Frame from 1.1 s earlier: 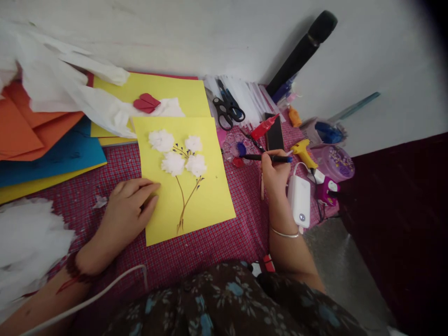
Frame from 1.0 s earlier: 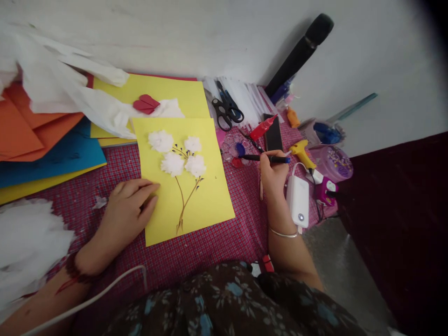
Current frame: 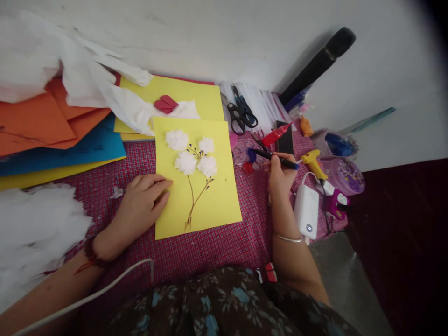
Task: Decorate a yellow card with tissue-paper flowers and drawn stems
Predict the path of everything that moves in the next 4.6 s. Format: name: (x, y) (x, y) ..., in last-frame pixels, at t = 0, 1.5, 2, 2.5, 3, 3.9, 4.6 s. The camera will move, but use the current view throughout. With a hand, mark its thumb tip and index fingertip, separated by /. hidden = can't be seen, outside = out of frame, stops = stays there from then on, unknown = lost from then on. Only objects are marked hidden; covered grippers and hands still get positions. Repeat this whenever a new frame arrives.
black marker pen with blue end: (275, 159) (245, 184) (280, 161) (277, 161) (274, 163) (276, 174) (233, 199)
right hand: (271, 155)/(272, 155) (244, 179)/(243, 181) (280, 158)/(278, 158) (275, 157)/(274, 158) (274, 160)/(272, 161) (274, 171)/(271, 173) (225, 199)/(223, 198)

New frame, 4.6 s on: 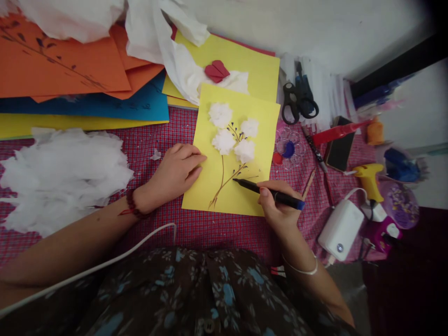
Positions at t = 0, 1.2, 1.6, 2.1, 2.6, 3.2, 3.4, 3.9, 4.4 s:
black marker pen with blue end: (270, 192) (319, 163) (318, 162) (330, 176) (265, 189) (310, 174) (333, 167) (318, 163) (316, 162)
right hand: (259, 190)/(258, 188) (320, 161)/(321, 161) (320, 159)/(320, 160) (324, 171)/(323, 172) (256, 188)/(255, 183) (313, 168)/(306, 171) (334, 164)/(338, 164) (319, 160)/(320, 161) (318, 159)/(318, 161)

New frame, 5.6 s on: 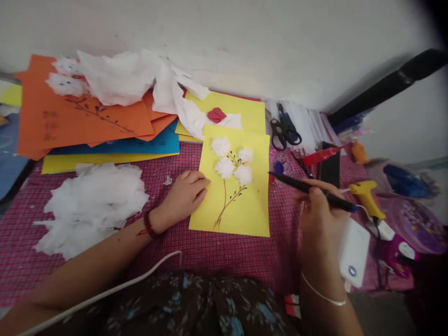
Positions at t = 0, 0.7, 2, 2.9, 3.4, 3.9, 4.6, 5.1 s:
black marker pen with blue end: hidden (255, 188) (305, 173) (305, 179) (255, 198) (248, 192) (317, 180) (304, 181)

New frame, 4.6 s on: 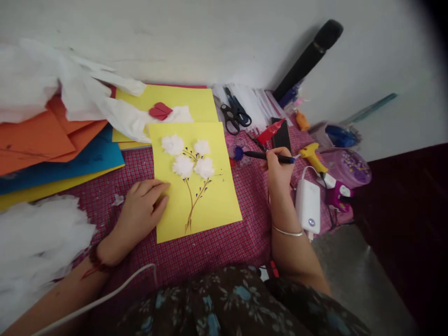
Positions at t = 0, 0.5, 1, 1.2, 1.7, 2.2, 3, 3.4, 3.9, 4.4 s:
black marker pen with blue end: (268, 157) (259, 160) (220, 188) (215, 190) (234, 178) (267, 159) (258, 160) (261, 165) (220, 191) (237, 179)
right hand: (269, 152)/(269, 156) (261, 156)/(262, 158) (218, 185)/(220, 186) (212, 188)/(214, 187) (235, 172)/(234, 177) (266, 155)/(266, 157) (257, 155)/(258, 158) (259, 160)/(252, 164) (215, 188)/(211, 188) (237, 172)/(231, 176)

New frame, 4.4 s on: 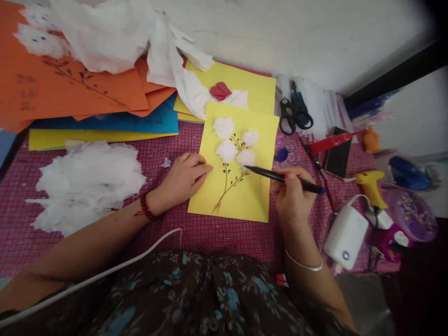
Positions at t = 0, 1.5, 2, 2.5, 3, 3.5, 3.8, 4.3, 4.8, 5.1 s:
black marker pen with blue end: (284, 179) (306, 165) (305, 166) (260, 188) (259, 188) (319, 167) (309, 166) (307, 164) (274, 194) (263, 201)
right hand: (287, 172)/(278, 175) (309, 161)/(309, 165) (307, 163)/(308, 165) (255, 185)/(255, 186) (259, 180)/(259, 184) (319, 163)/(320, 166) (307, 162)/(307, 165) (306, 160)/(308, 163) (273, 187)/(265, 188) (256, 196)/(250, 196)

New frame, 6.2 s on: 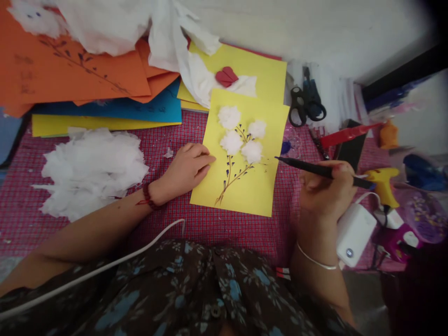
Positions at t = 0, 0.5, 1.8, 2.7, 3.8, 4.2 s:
black marker pen with blue end: (323, 171) (336, 160) (408, 173) (408, 172) (310, 164) (330, 168)
left hand: (209, 166)/(214, 163) (208, 164)/(214, 162) (302, 151)/(302, 154) (336, 163)/(334, 163) (253, 127)/(248, 116) (239, 125)/(235, 115)
right hand: (335, 166)/(321, 169) (354, 156)/(339, 158) (444, 174)/(414, 169) (439, 170)/(411, 167) (325, 167)/(314, 156) (357, 174)/(336, 163)

